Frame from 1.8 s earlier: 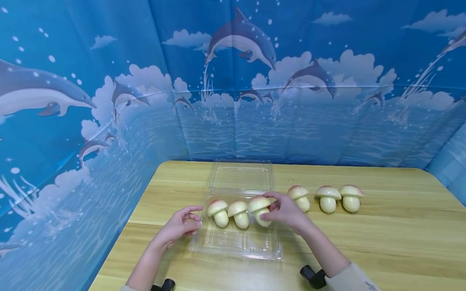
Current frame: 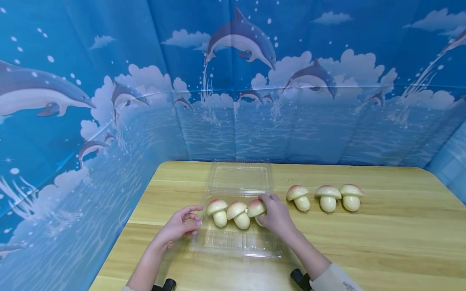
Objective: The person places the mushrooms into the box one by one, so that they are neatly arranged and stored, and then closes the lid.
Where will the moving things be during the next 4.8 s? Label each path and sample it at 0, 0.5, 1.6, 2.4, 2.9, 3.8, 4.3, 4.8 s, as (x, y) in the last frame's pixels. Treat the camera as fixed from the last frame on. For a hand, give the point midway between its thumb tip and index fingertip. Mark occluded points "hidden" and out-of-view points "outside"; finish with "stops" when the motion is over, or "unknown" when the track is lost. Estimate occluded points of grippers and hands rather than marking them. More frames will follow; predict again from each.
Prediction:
right hand: (266, 208) (267, 208) (298, 205) (344, 211) (356, 213) (368, 206) unknown

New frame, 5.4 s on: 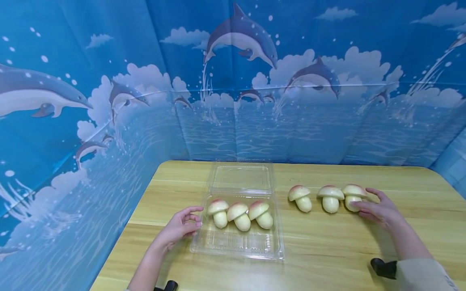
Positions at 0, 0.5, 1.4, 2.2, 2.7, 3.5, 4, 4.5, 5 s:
cream mushroom with pink-tipped cap: (354, 196) (355, 197) (359, 198) (358, 197) (353, 197) (319, 203) (294, 211) (277, 210) (253, 220)
right hand: (367, 196) (365, 195) (371, 197) (368, 195) (365, 196) (330, 202) (305, 209) (288, 208) (264, 217)

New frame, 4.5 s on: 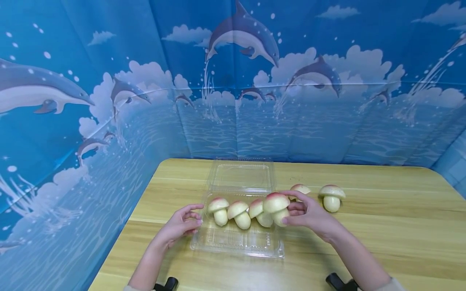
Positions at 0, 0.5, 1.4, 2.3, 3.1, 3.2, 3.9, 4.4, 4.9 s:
cream mushroom with pink-tipped cap: (277, 209) (254, 218) (226, 232) (217, 233) stops
right hand: (288, 206) (265, 216) (235, 231) (227, 233) (225, 233) (226, 233) (235, 232) (251, 224) (275, 217)

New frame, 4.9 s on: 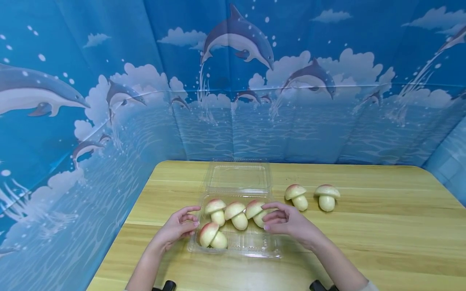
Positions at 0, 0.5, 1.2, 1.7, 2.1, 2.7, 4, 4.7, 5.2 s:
right hand: (271, 218) (289, 215) (309, 214) (322, 210) (335, 206) (343, 202) (339, 196) stops

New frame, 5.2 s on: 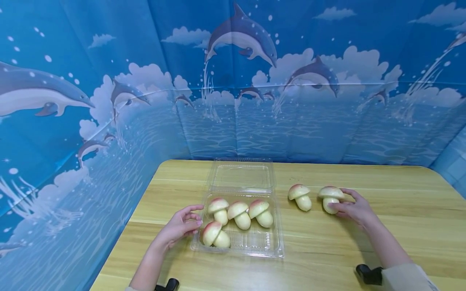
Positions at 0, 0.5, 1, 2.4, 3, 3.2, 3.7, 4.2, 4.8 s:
cream mushroom with pink-tipped cap: (331, 199) (329, 198) (323, 199) (291, 212) (276, 216) (270, 218) (257, 225) (245, 232) (238, 232)
right hand: (341, 197) (339, 197) (333, 197) (302, 209) (288, 213) (282, 215) (268, 222) (255, 229) (248, 231)

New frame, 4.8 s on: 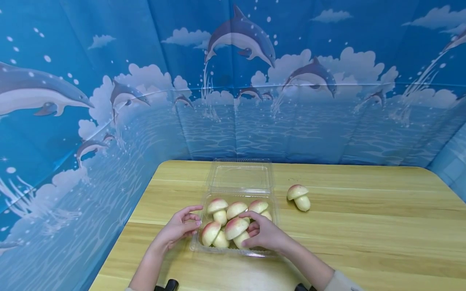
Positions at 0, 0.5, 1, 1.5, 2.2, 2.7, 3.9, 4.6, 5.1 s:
right hand: (247, 230) (247, 231) (247, 235) (248, 235) (256, 228) (269, 220) (312, 196) stops

